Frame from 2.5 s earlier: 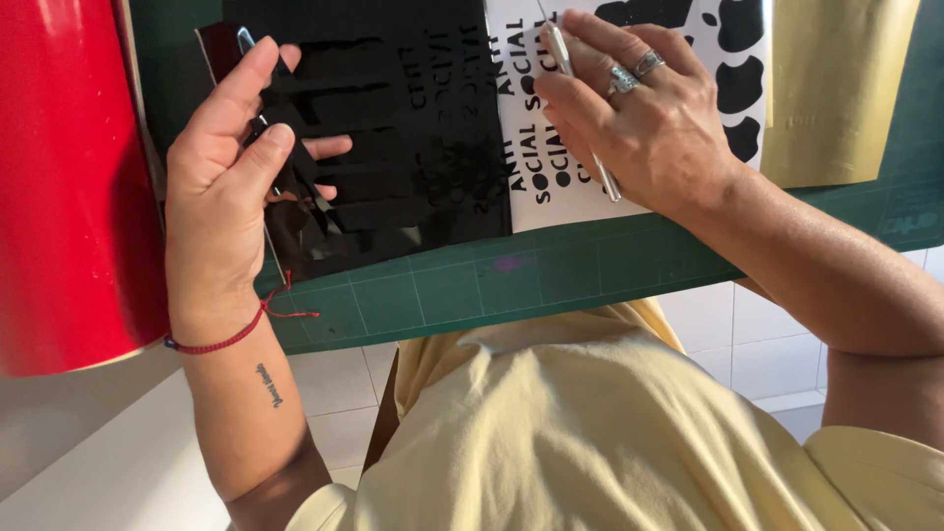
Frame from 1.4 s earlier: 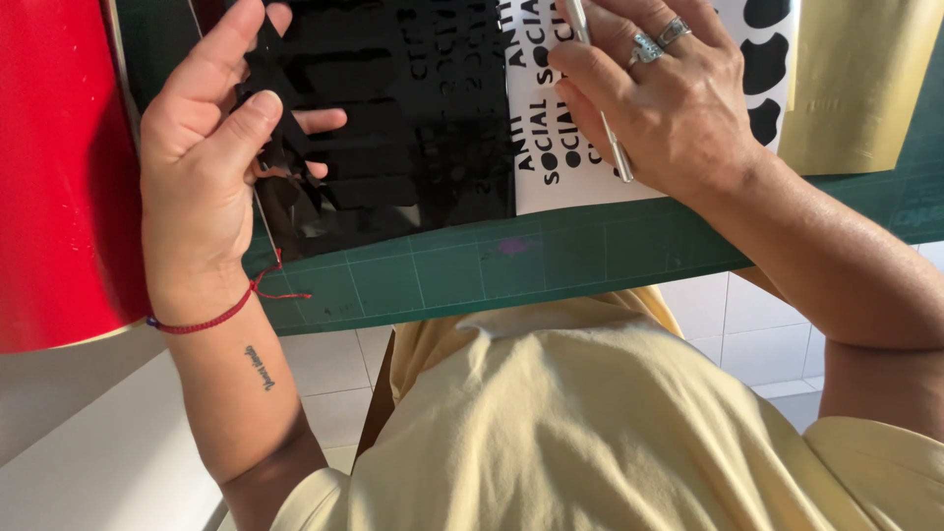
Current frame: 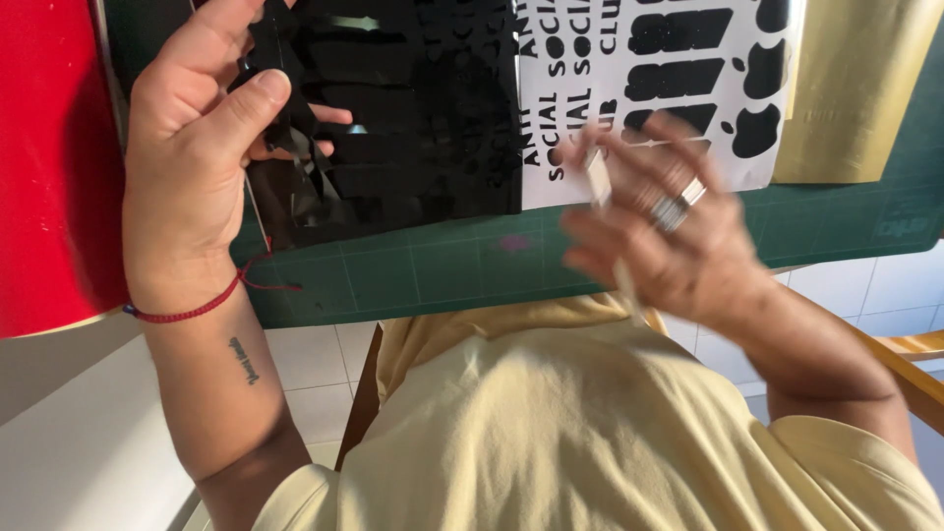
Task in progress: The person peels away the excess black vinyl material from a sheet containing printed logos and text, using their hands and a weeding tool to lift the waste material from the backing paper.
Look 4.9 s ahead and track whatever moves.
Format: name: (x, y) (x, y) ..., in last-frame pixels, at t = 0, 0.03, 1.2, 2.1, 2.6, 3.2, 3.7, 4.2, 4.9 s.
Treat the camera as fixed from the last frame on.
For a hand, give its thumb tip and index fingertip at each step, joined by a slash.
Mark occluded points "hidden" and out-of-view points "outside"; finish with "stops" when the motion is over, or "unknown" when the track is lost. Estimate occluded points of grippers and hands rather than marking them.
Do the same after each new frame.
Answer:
silver craft knife: (612, 229) (625, 214) (614, 49) (612, 53) (619, 47) (641, 27) (645, 35) (658, 25) (713, 38)
left hand: (283, 77)/outside (284, 76)/outside (282, 85)/(295, 29) (276, 85)/(292, 40) (276, 85)/(283, 51) (278, 89)/(285, 10) (279, 94)/outside (274, 90)/outside (277, 96)/outside
right hand: (557, 241)/(569, 210) (570, 213)/(578, 184) (575, 60)/(574, 27) (574, 63)/(573, 31) (578, 64)/(581, 24) (600, 43)/outside (589, 60)/(604, 1) (617, 42)/outside (680, 77)/outside

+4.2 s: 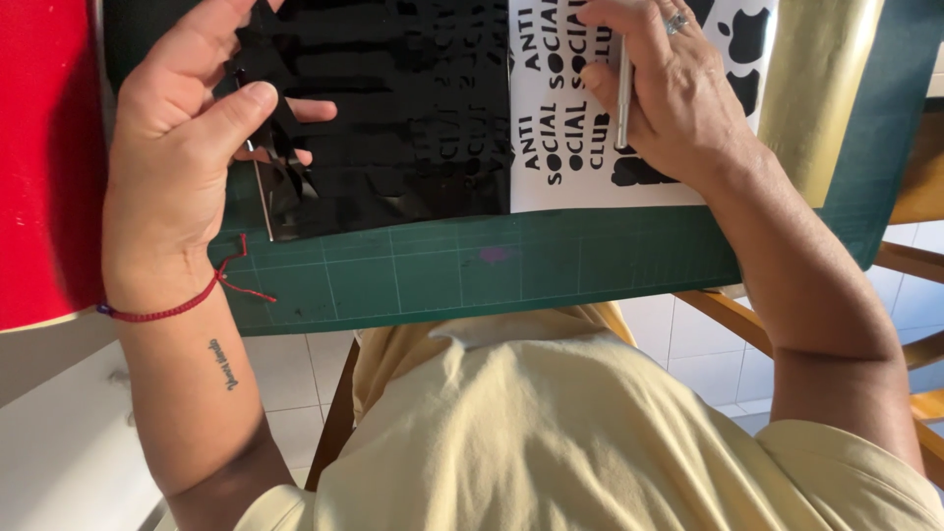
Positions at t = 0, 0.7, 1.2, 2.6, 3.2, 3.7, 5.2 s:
silver craft knife: (627, 56) (675, 69) (671, 106) (611, 123) (605, 129) (607, 129) (607, 108)
glossy black excess vinyl: (381, 106) (379, 111) (378, 111) (378, 113) (368, 116) (363, 116) (376, 113)
white backing sheet with black logos: (630, 86) (630, 86) (630, 86) (630, 86) (630, 86) (630, 86) (651, 89)
left hand: (268, 91)/outside (269, 97)/outside (270, 98)/outside (261, 103)/outside (249, 98)/outside (238, 96)/outside (249, 118)/outside
right hand: (590, 68)/(595, 18) (647, 100)/(635, 3) (630, 65)/(630, 2) (566, 115)/(565, 51) (562, 111)/(559, 65) (566, 113)/(562, 68) (567, 106)/(565, 53)

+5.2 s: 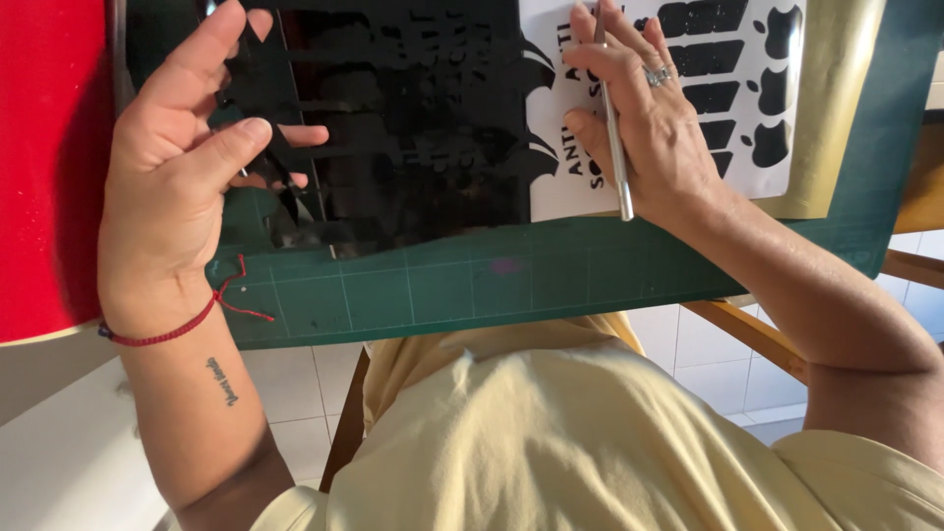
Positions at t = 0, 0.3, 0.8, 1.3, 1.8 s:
silver craft knife: (611, 115) (612, 120) (618, 116) (621, 119) (635, 115)
white backing sheet with black logos: (656, 94) (666, 93) (670, 95) (674, 98) (684, 94)
left hand: (262, 126)/(241, 6) (257, 128)/(237, 9) (244, 129)/(215, 13) (231, 127)/(205, 13) (222, 124)/(194, 12)
right hand: (572, 114)/(569, 64) (568, 124)/(573, 65) (576, 116)/(584, 60) (576, 114)/(587, 58) (591, 106)/(601, 48)

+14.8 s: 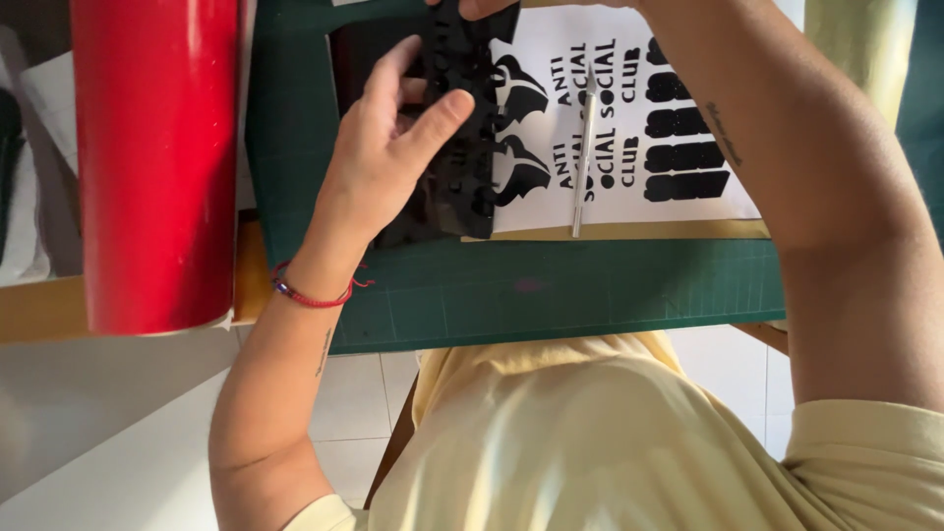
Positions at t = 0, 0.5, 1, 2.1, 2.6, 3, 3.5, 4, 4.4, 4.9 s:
silver craft knife: (584, 148) (584, 148) (580, 167) (614, 156) (619, 148) (620, 148) (630, 146) (649, 144) (655, 141) (662, 148)
glossy black excess vinyl: (450, 118) (429, 136) (436, 136) (473, 129) (460, 127) (448, 126) (431, 126) (427, 121) (422, 127) (421, 137)
white backing sheet with black logos: (627, 115) (627, 115) (627, 115) (666, 105) (670, 102) (665, 102) (662, 106) (673, 109) (671, 108) (672, 117)
left hand: (459, 98)/(421, 43) (432, 101)/(431, 66) (433, 94)/(439, 56) (470, 93)/(475, 50) (447, 83)/(455, 44) (421, 86)/(426, 47) (394, 87)/(402, 52) (378, 82)/(388, 37) (366, 89)/(376, 44) (359, 103)/(369, 59)

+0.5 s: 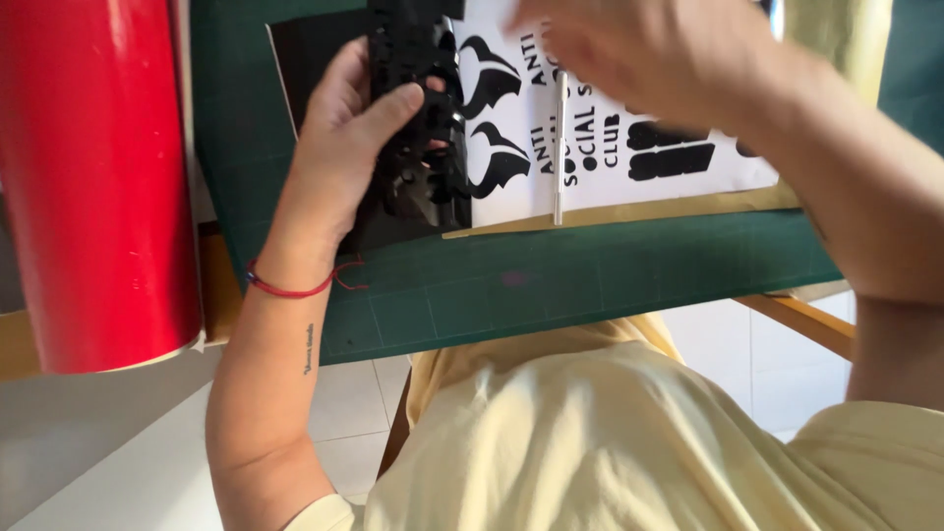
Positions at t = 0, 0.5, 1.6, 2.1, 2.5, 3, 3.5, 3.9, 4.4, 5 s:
silver craft knife: (559, 136) (580, 151) (615, 137) (620, 128) (621, 128) (631, 125) (652, 122) (658, 119) (665, 125) (677, 127)
glossy black excess vinyl: (416, 125) (424, 125) (463, 115) (449, 114) (437, 114) (418, 115) (414, 110) (408, 117) stops
white backing sheet with black logos: (612, 100) (612, 100) (668, 78) (672, 75) (668, 75) (664, 80) (676, 83) (673, 82) (674, 91) (683, 94)
left hand: (417, 87)/(413, 48) (418, 81)/(421, 37) (458, 77)/(459, 28) (433, 68)/(437, 23) (405, 72)/(406, 27) (375, 76)/(380, 34) (358, 71)/(364, 18) (345, 79)/(351, 26) (339, 96)/(344, 44) (328, 92)/(336, 37)
right hand: (585, 40)/(542, 36) (582, 131)/(584, 136) (559, 185)/(579, 129) (557, 181)/(584, 132) (559, 180)/(586, 131) (569, 181)/(595, 127) (585, 182)/(618, 124) (592, 182)/(625, 122) (598, 190)/(631, 125) (606, 190)/(642, 127)

